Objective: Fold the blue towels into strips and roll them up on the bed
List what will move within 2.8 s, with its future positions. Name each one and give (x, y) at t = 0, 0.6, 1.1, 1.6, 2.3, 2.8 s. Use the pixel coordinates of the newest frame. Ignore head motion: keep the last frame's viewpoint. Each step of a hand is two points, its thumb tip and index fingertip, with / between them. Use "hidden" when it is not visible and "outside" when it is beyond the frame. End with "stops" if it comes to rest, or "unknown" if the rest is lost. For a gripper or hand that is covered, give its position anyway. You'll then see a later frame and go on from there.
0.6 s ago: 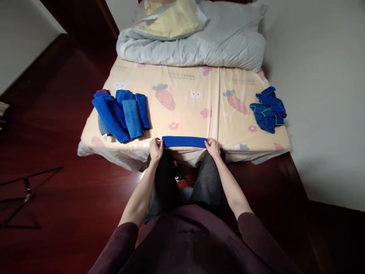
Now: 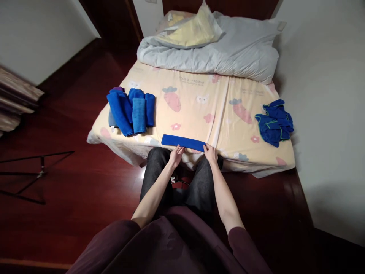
folded blue towel: (184, 142) (184, 143) (182, 133) (158, 116) (154, 112) (154, 111)
left hand: (179, 144)/(180, 145) (174, 135)/(171, 136) (182, 132)/(180, 126) (154, 116)/(154, 109) (153, 114)/(151, 105) (154, 115)/(152, 106)
right hand: (204, 145)/(204, 144) (205, 148)/(205, 143) (181, 144)/(189, 131) (158, 129)/(165, 122) (154, 127)/(159, 122) (154, 129)/(158, 123)

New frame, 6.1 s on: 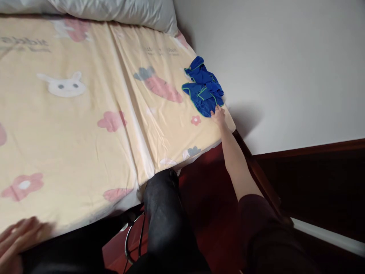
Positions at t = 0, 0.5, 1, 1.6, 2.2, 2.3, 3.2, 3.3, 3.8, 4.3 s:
blue towel with green trim: (202, 99) (213, 118) hidden hidden outside outside hidden hidden hidden hidden
right hand: (211, 112)/(214, 107) (200, 136)/(195, 134) outside outside (174, 181)/(172, 176) (173, 181)/(171, 178) outside outside outside outside

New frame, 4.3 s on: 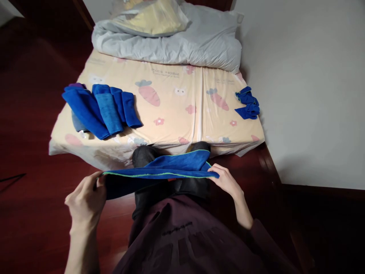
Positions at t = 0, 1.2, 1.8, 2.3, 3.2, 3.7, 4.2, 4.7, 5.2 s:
blue towel with green trim: (163, 169) (173, 155) (186, 132) (198, 116) (195, 118) (198, 79) (186, 114) (186, 117) (184, 121)
left hand: (102, 173)/(103, 172) (95, 152)/(102, 135) (91, 98)/(110, 102) (94, 68)/(95, 71) (137, 69)/(134, 71) (120, 48)/(128, 49) (145, 126)/(152, 125) (145, 134)/(149, 135) (149, 137)/(152, 135)
right hand: (209, 175)/(206, 175) (249, 152)/(240, 147) (275, 125)/(269, 121) (296, 106)/(292, 112) (264, 88)/(267, 86) (263, 79)/(263, 77) (227, 128)/(224, 128) (227, 138)/(224, 138) (225, 135)/(221, 134)

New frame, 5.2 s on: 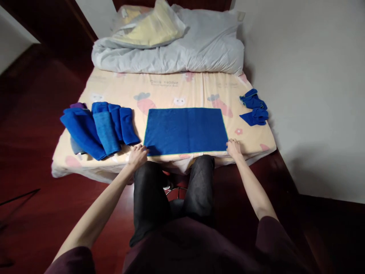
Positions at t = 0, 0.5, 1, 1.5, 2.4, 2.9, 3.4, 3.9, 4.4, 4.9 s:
left hand: (147, 154)/(151, 151) (168, 142)/(169, 135) (167, 141)/(168, 134) (167, 141)/(168, 134) (157, 139)/(155, 132) (154, 138)/(149, 131) (169, 138)/(166, 131) (157, 127)/(153, 121) stops
right hand: (229, 146)/(225, 145) (173, 139)/(169, 133) (190, 137)/(186, 132) (221, 136)/(220, 131) (220, 137)/(219, 131) (220, 137)/(219, 132) (219, 137)/(219, 132) (220, 137)/(219, 132) (220, 136)/(220, 131) (219, 136)/(222, 131)

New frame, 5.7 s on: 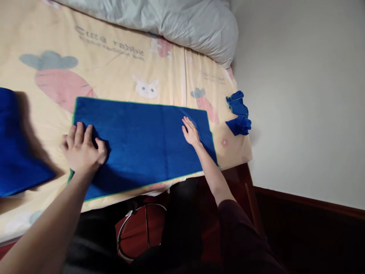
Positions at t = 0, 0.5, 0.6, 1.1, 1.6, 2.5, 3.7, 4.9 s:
left hand: (103, 140)/(92, 124) (103, 139)/(93, 124) (102, 139)/(92, 124) (102, 141)/(92, 123) (102, 140)/(92, 124) (141, 141)/(140, 128) (106, 112)/(92, 98) (106, 111)/(93, 97)
right hand: (182, 126)/(180, 118) (198, 119)/(199, 112) (198, 118)/(200, 111) (190, 126)/(195, 117) (199, 150)/(202, 141) (199, 150)/(202, 141) (200, 150)/(202, 141) (197, 118)/(200, 113)

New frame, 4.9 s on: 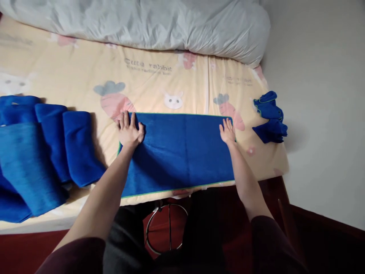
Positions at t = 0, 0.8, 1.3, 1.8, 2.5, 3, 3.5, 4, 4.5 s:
left hand: (141, 123)/(133, 112) (140, 123)/(131, 112) (137, 198)/(132, 183) (143, 235)/(132, 219) (163, 221)/(148, 207) (161, 217)/(146, 203) (160, 217)/(145, 203) (163, 187)/(163, 182) (183, 126)/(185, 118)
right hand: (219, 125)/(222, 119) (219, 142)/(222, 132) (237, 173)/(240, 163) (200, 232)/(204, 215) (171, 229)/(168, 219) (186, 198)/(184, 192) (188, 187)/(185, 187) (188, 187)/(185, 186) (194, 191)/(188, 186)

